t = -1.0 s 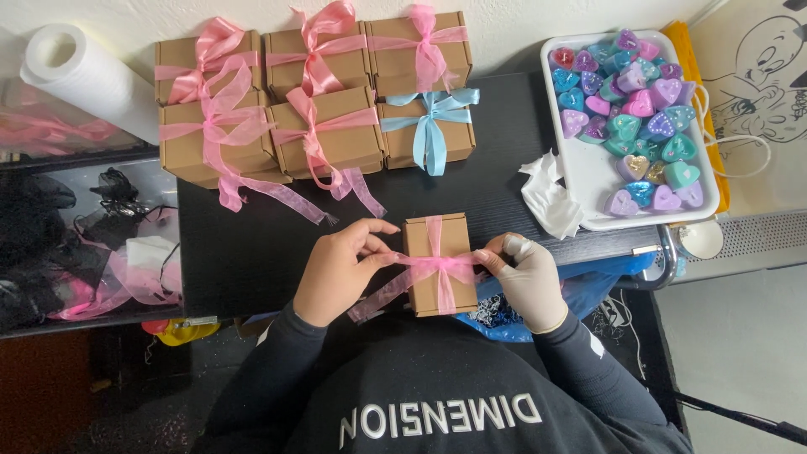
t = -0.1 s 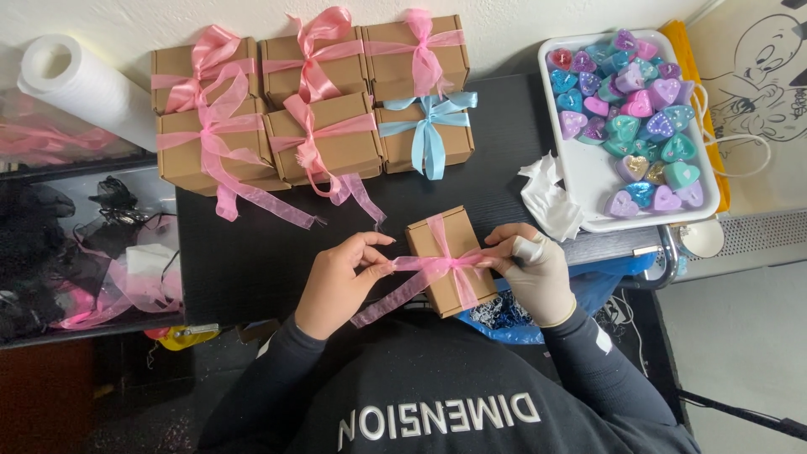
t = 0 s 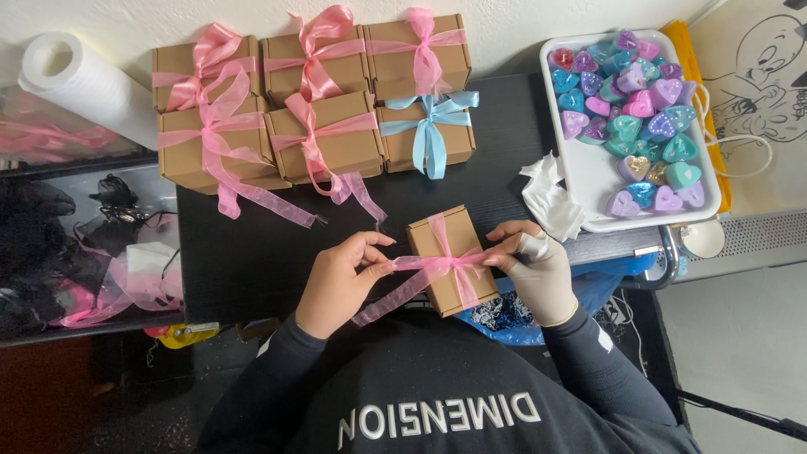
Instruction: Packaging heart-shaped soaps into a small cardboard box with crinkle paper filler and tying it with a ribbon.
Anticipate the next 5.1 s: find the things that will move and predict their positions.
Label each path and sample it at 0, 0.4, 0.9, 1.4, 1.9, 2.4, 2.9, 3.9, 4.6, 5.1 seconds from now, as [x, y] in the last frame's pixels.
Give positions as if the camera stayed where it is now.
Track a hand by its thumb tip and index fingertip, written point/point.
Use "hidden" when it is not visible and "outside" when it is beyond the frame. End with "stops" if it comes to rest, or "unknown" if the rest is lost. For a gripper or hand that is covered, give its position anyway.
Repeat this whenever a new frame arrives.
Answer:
small brown cardboard box: [451, 262] [430, 265] [439, 263] [438, 262] [442, 261] [438, 261] [438, 258] [441, 251] stops
sheer pink ribbon: [450, 262] [430, 266] [439, 264] [437, 263] [441, 261] [436, 261] [435, 257] [439, 250] stops
left hand: [390, 264]/[388, 243] [386, 266]/[382, 238] [386, 266]/[382, 237] [389, 269]/[385, 241] [383, 264]/[381, 238] [380, 261]/[377, 235] [376, 259]/[373, 237] [379, 261]/[376, 237] [378, 262]/[374, 245] [402, 277]/[403, 259]
right hand: [489, 257]/[497, 258] [486, 265]/[488, 241] [473, 258]/[479, 260] [465, 253]/[468, 256] [477, 251]/[491, 254] [464, 281]/[481, 277] [484, 259]/[482, 262] [526, 217]/[525, 241] [517, 233]/[514, 243] [427, 306]/[453, 220]

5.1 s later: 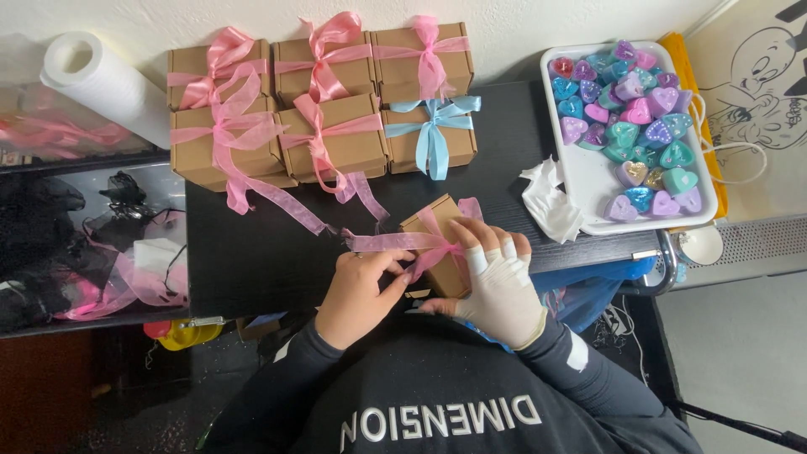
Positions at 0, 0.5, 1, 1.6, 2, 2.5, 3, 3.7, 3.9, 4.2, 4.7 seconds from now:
small brown cardboard box: [444, 247] [465, 241] [446, 130] [436, 110] stops
sheer pink ribbon: [444, 246] [468, 241] [450, 130] [435, 106] stops
left hand: [406, 277]/[408, 259] [377, 258]/[375, 251] [381, 263]/[377, 255] [373, 261]/[373, 256] [369, 267]/[369, 267] [362, 336]/[360, 333] [368, 248]/[368, 248] stops
right hand: [431, 306]/[458, 221] [462, 285]/[468, 202] [449, 172]/[453, 89] [443, 175]/[489, 91] [449, 256]/[470, 214] [468, 284]/[474, 281] [490, 298]/[503, 293] [471, 251]/[474, 246] [476, 268]/[485, 253] [473, 256]/[478, 251] [469, 247]/[473, 236]

